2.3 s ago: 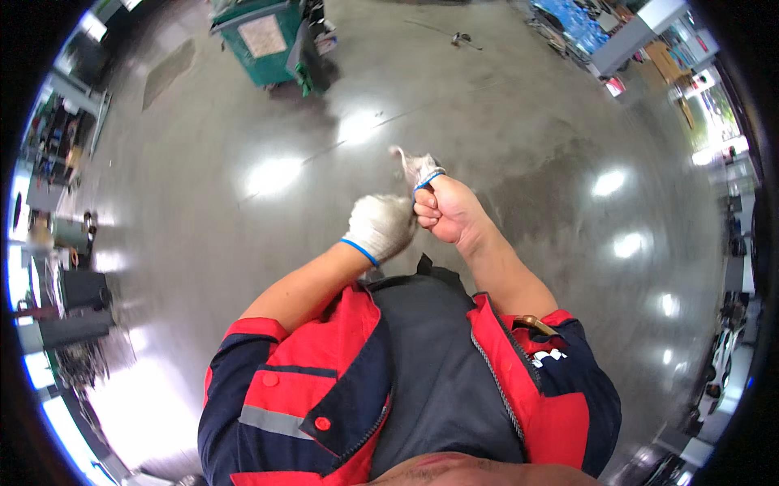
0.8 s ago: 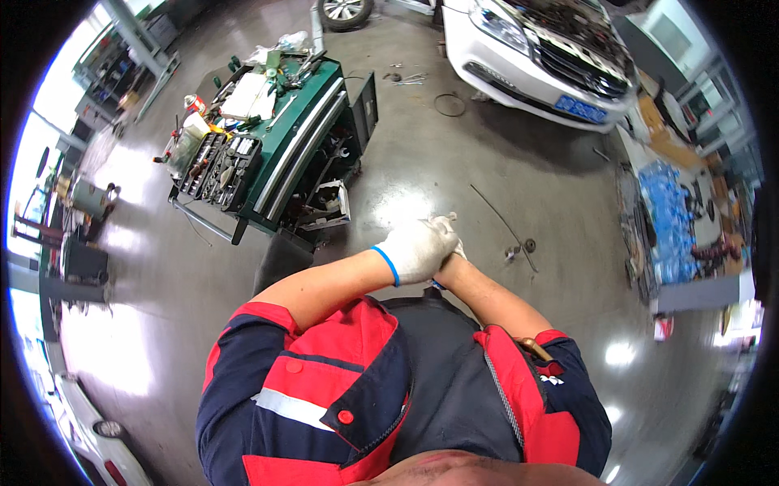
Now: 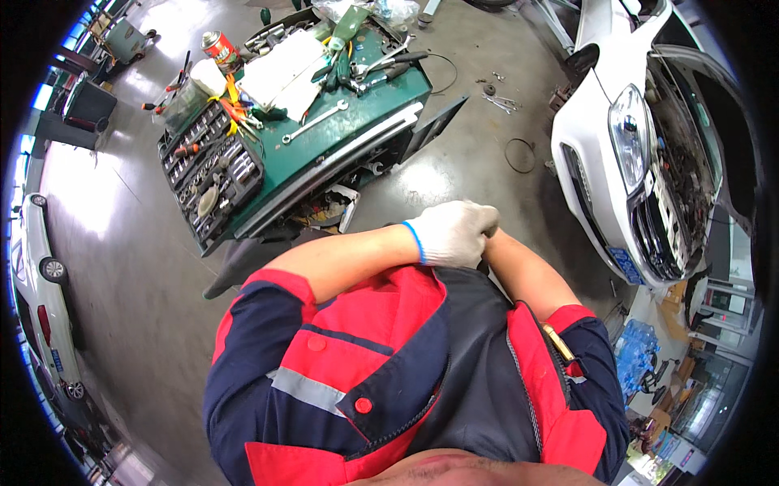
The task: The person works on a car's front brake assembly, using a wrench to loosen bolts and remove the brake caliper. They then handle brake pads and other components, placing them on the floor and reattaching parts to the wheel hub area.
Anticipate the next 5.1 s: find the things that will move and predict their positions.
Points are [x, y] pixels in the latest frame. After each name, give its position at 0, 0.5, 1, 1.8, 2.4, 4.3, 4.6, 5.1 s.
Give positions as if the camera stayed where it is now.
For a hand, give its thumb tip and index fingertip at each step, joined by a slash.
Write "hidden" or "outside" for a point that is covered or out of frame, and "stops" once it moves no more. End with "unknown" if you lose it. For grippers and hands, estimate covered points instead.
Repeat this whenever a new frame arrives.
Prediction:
long silver combination wrench: [315, 122] [309, 143] [527, 141] [676, 179] hidden hidden hidden hidden
left hand: [480, 235]/[491, 233] [333, 150]/[326, 140] [605, 168]/[600, 169] [645, 141]/[643, 135] [640, 127]/[640, 121] stops
right hand: [434, 222]/[439, 216] [532, 246]/[538, 252] [574, 177]/[566, 166] [671, 186]/[666, 183] [653, 144]/[649, 148] [659, 138]/[650, 138] [660, 137]/[652, 136] [659, 143]/[652, 145]

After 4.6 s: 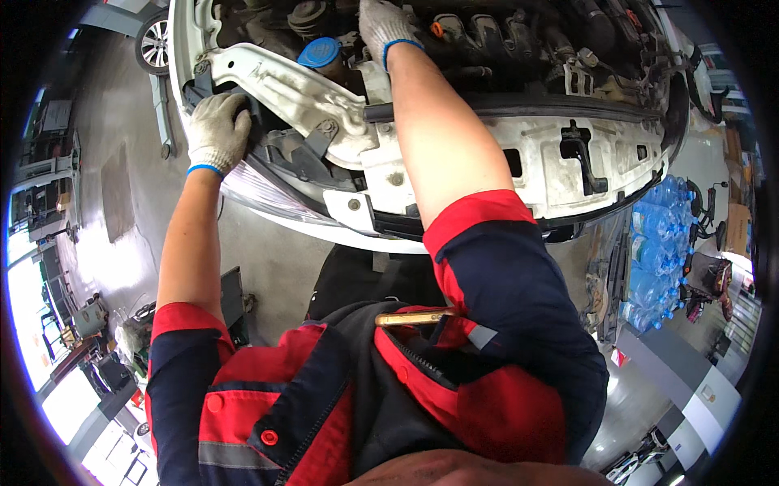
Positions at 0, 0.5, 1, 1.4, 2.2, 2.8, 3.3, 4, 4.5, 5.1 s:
long silver combination wrench: hidden hidden [278, 12] outside [292, 19] [292, 21] [291, 22] stops
left hand: [244, 109]/[241, 95] [249, 120]/[244, 99] [245, 46]/[236, 12] [258, 21]/[262, 20] [256, 33]/[259, 27] [259, 31]/[259, 29] [257, 30]/[259, 29] [258, 35]/[260, 34] [261, 32]/[265, 35] [260, 38]/[264, 38]
right hand: outside/[371, 10] [369, 22]/[374, 34] outside [372, 68]/[378, 65] [369, 92]/[375, 94] [377, 90]/[384, 90] [383, 102]/[390, 99] [397, 126]/[399, 121] [402, 123]/[406, 118] [398, 118]/[404, 115]

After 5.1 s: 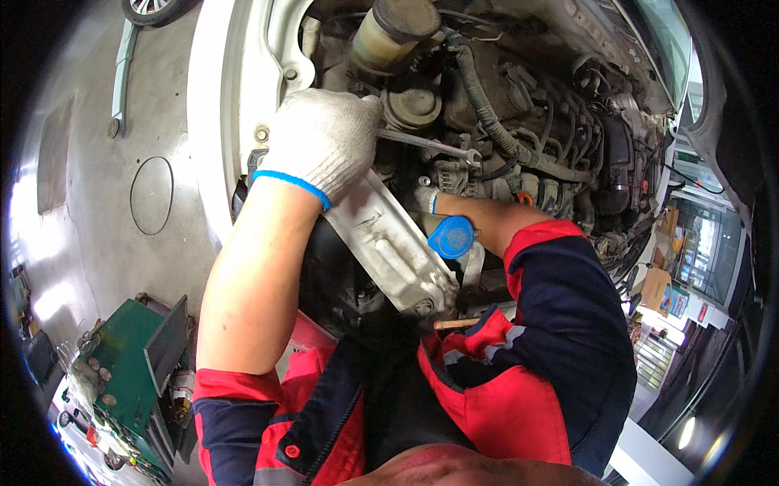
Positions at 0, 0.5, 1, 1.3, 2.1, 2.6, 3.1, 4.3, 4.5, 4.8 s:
long silver combination wrench: [411, 140] [405, 138] [413, 136] [414, 137] [417, 134] [458, 121] [184, 355] hidden hidden hidden
left hand: [356, 124]/[355, 118] [358, 134]/[358, 124] [358, 128]/[356, 123] [360, 128]/[359, 122] [364, 118]/[365, 115] [406, 111]/[405, 106] [198, 368]/[205, 361] [124, 381]/[119, 371] [120, 350]/[120, 345] [129, 347]/[131, 347]
right hand: [417, 214]/[421, 210] [429, 210]/[436, 205] [434, 197]/[433, 195] [440, 201]/[439, 198] [437, 206]/[441, 196] [481, 208]/[492, 177] [438, 229]/[480, 192] [235, 321]/[253, 302] [228, 296]/[248, 280] [204, 243]/[224, 237]

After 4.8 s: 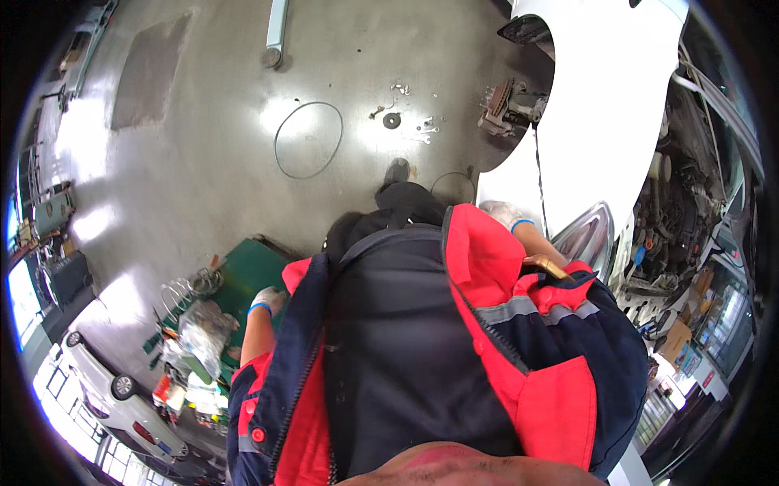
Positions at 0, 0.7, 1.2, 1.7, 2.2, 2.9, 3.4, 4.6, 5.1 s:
small metal bolt: hidden hidden hidden hidden hidden [467, 91] [459, 76] [449, 60] [436, 52]
left hand: [284, 288]/[277, 287] [321, 8]/[310, 7] outside [428, 54]/[429, 52] [456, 87]/[467, 91] [460, 88]/[466, 98] [457, 75]/[460, 82] [445, 60]/[447, 70] [430, 55]/[433, 61]
right hand: [478, 213]/[481, 211] [410, 125]/[403, 144] [308, 75]/[296, 84] [405, 102]/[400, 106] [406, 101]/[398, 105] [468, 98]/[463, 92] [394, 84]/[403, 94] [422, 140]/[423, 146] [421, 149]/[423, 160]

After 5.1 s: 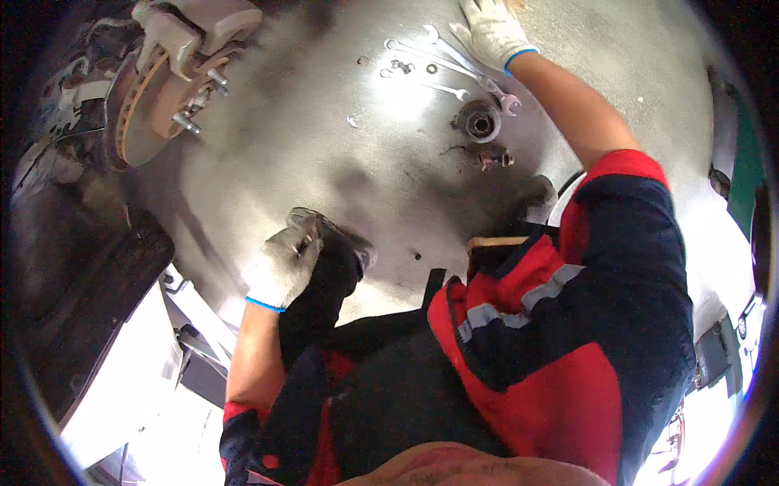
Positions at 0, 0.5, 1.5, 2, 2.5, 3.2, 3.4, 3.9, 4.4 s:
large rusty bolt with washers: [494, 159] [494, 159] [437, 164] [163, 123] [137, 163] [128, 155] [126, 152] [121, 188] [134, 194]
left hand: [318, 243]/[318, 220] [409, 140]/[382, 112] [338, 236]/[320, 190] [182, 169]/[145, 106] [165, 186]/[127, 130] [147, 178]/[125, 119] [151, 175]/[128, 120] [161, 196]/[114, 139] [153, 210]/[129, 129]
right hand: [459, 29]/[467, 6] [454, 72]/[440, 59] [451, 170]/[460, 153] [197, 138]/[137, 75] [117, 156]/[177, 98] [140, 116]/[161, 78] [139, 102]/[169, 93] [123, 163]/[141, 115] [167, 213]/[143, 132]

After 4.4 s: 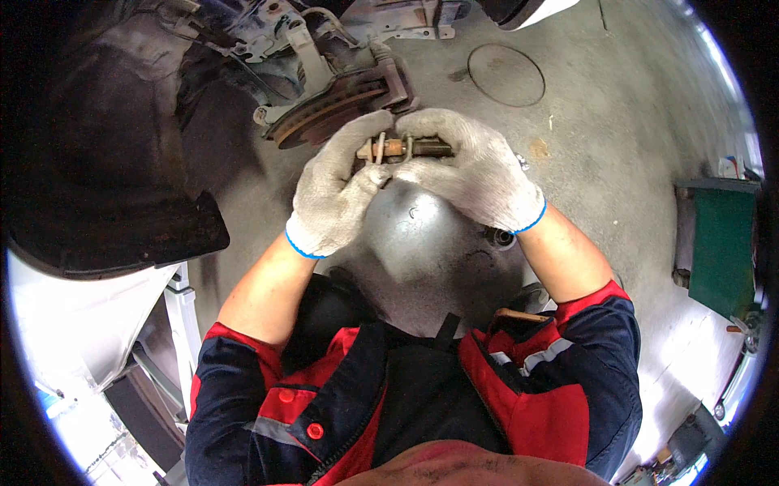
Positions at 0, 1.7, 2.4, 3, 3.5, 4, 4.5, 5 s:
large rusty bolt with washers: [403, 148] [460, 206] stops
left hand: [393, 165]/[382, 116] [241, 67]/[224, 62] outside/[237, 10] [263, 1]/[238, 27] [206, 48]/[188, 65] outside/[227, 0] outside outside/[224, 24]
right hand: [405, 172]/[408, 127] [462, 96]/[476, 91] [281, 8]/[304, 1] [290, 18]/[308, 7] outside [301, 14]/[300, 12] [289, 28]/[296, 21] outside

